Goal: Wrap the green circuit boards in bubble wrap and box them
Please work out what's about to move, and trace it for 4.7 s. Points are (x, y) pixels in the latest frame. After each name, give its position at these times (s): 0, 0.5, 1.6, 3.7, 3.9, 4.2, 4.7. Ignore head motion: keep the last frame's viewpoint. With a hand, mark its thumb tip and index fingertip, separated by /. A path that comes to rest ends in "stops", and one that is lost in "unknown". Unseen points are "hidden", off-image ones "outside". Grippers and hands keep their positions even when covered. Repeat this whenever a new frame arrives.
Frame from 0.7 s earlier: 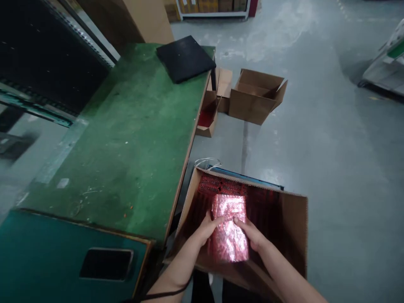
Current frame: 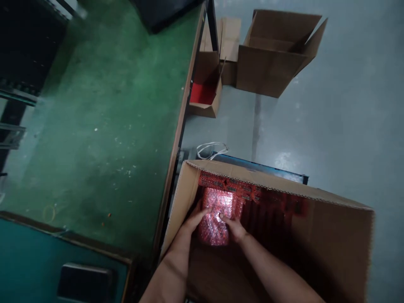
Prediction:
left hand: (211, 209)/(207, 197) (210, 205)/(208, 197) (200, 219)/(201, 203) unknown
right hand: (221, 217)/(221, 208) (219, 214)/(221, 203) (254, 252)/(247, 226) unknown

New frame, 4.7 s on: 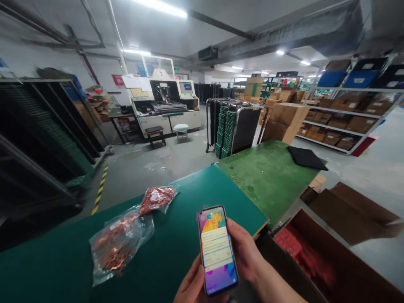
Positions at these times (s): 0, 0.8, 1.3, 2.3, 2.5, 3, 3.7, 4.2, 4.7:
left hand: (201, 267)/(206, 247) (205, 266)/(206, 250) (203, 266)/(207, 249) (201, 266)/(200, 249) (201, 266)/(200, 249) (202, 263)/(201, 248) (200, 265)/(200, 247) (201, 264)/(198, 249) (202, 259)/(205, 243)
right hand: (226, 222)/(217, 224) (229, 222)/(223, 214) (224, 261)/(215, 248) (233, 247)/(226, 228) (232, 248)/(227, 230) (231, 245)/(225, 229) (229, 250)/(222, 237) (230, 248)/(223, 237) (227, 268)/(220, 251)

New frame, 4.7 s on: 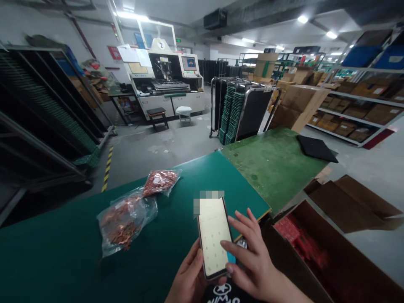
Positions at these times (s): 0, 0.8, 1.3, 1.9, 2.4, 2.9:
right hand: (231, 264)/(224, 247) (222, 279)/(217, 253) (228, 257)/(224, 232) (223, 297)/(218, 265) (233, 273)/(228, 248) (241, 265)/(235, 244)

